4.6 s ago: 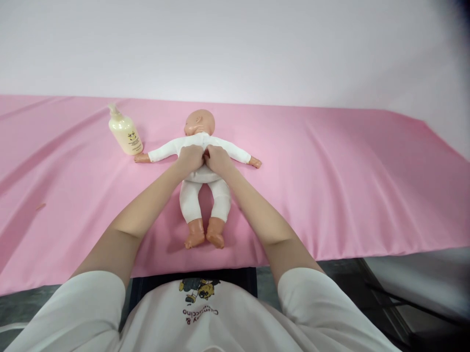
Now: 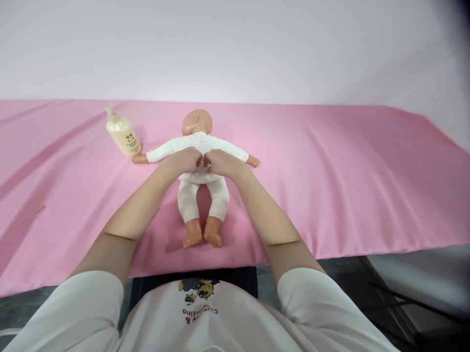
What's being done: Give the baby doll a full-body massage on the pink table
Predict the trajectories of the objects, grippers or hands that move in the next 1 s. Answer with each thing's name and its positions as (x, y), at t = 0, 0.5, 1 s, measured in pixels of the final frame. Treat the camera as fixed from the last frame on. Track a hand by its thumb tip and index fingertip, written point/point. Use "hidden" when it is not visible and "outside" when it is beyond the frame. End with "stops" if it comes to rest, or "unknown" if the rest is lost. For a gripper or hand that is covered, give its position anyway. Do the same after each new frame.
right hand: (210, 167)/(203, 168) (213, 161)/(204, 163) (210, 152)/(203, 153)

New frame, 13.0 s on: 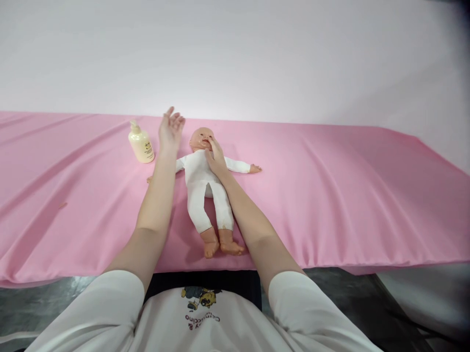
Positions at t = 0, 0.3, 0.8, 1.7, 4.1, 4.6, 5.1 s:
left hand: (164, 113)/(173, 108) (216, 128)/(224, 122) (208, 137)/(210, 130) (201, 138)/(200, 132) stops
right hand: (205, 146)/(207, 136) (201, 135)/(204, 125) unknown

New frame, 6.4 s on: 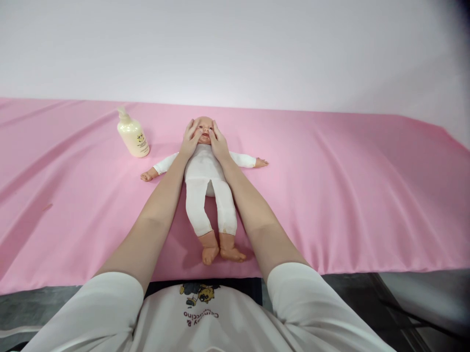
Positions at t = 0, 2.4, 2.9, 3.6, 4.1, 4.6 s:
left hand: (203, 128)/(201, 120) (202, 129)/(195, 125) (198, 126)/(195, 121) (201, 128)/(194, 123) (205, 134)/(193, 121) (192, 123)/(195, 123)
right hand: (206, 125)/(212, 120) (213, 128)/(207, 131) (211, 129)/(211, 126) stops

